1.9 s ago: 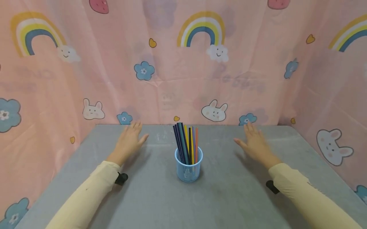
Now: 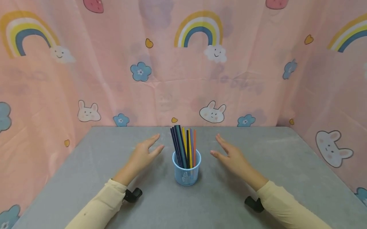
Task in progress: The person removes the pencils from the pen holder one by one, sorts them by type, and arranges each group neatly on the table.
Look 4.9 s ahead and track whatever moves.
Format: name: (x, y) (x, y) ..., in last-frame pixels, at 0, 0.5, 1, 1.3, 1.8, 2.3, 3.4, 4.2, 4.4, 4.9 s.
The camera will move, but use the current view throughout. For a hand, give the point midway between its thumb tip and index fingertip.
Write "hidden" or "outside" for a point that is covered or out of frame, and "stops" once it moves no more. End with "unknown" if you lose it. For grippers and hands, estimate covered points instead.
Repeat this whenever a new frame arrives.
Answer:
orange pencil with yellow eraser: (194, 155) (194, 155) (194, 155) (194, 155) (194, 155) (194, 155) (195, 154) (198, 148) (199, 144) (201, 137)
left hand: (168, 140) (173, 143) (177, 148) (179, 150) (181, 151) stops
right hand: (218, 143) (214, 145) (211, 147) (209, 149) (207, 148) (203, 145) (199, 141) (203, 133) (204, 129) (207, 122)

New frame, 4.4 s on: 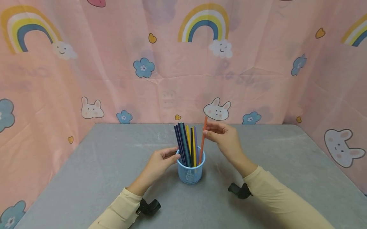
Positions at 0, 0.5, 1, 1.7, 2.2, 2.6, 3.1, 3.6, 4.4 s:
orange pencil with yellow eraser: (204, 142) (205, 135) (208, 132) (216, 134) (217, 140) (217, 147) (215, 153) (213, 158) (212, 164)
right hand: (209, 127) (212, 120) (215, 116) (221, 118) (223, 123) (221, 129) (219, 135) (216, 141) (215, 148)

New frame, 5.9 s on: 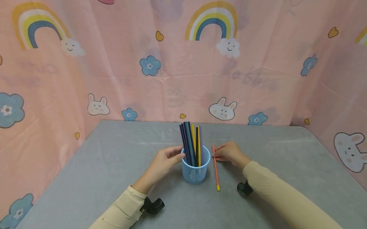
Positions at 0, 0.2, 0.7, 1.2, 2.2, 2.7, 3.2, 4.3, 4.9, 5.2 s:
purple pencil with pink eraser: (202, 151) (202, 151) (202, 151) (202, 151) (202, 151) (202, 151) (201, 150) (207, 139) (218, 131) (224, 132)
right hand: (218, 154) (218, 154) (219, 146) (217, 141) (210, 137) (206, 138) (205, 137) (213, 124) (225, 116) (229, 117)

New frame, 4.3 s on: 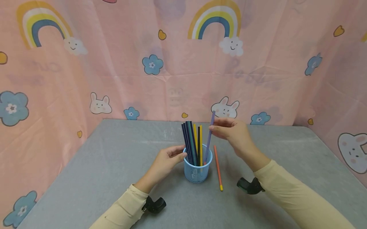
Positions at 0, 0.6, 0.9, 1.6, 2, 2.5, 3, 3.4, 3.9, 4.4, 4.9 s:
purple pencil with pink eraser: (209, 139) (220, 131) (226, 132) (228, 146) (227, 152) (226, 159) (225, 162) (225, 164) (225, 166) stops
right hand: (215, 124) (227, 116) (232, 117) (231, 129) (231, 135) (228, 142) (227, 146) (226, 148) (227, 152) (226, 154) (226, 150)

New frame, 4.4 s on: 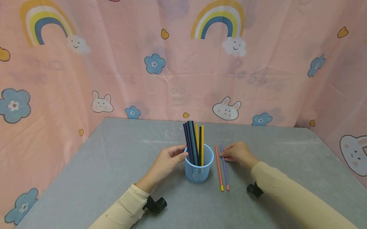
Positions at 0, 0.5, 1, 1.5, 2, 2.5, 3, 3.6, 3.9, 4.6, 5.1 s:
yellow pencil with blue eraser: (202, 151) (202, 151) (202, 151) (202, 151) (202, 151) (202, 151) (203, 151) (209, 141) (216, 134) (232, 135) (235, 148)
right hand: (227, 154) (228, 150) (221, 138) (215, 136) (211, 137) (208, 136) (206, 136) (215, 124) (223, 116) (238, 118) (238, 130)

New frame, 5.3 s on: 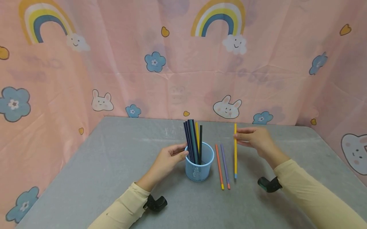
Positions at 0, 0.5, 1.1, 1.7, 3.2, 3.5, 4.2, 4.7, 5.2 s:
yellow pencil with blue eraser: (236, 151) (235, 159) (234, 164) (233, 166) stops
right hand: (238, 133) (237, 142) (235, 148) (234, 151) (219, 132) (214, 134) (206, 135) stops

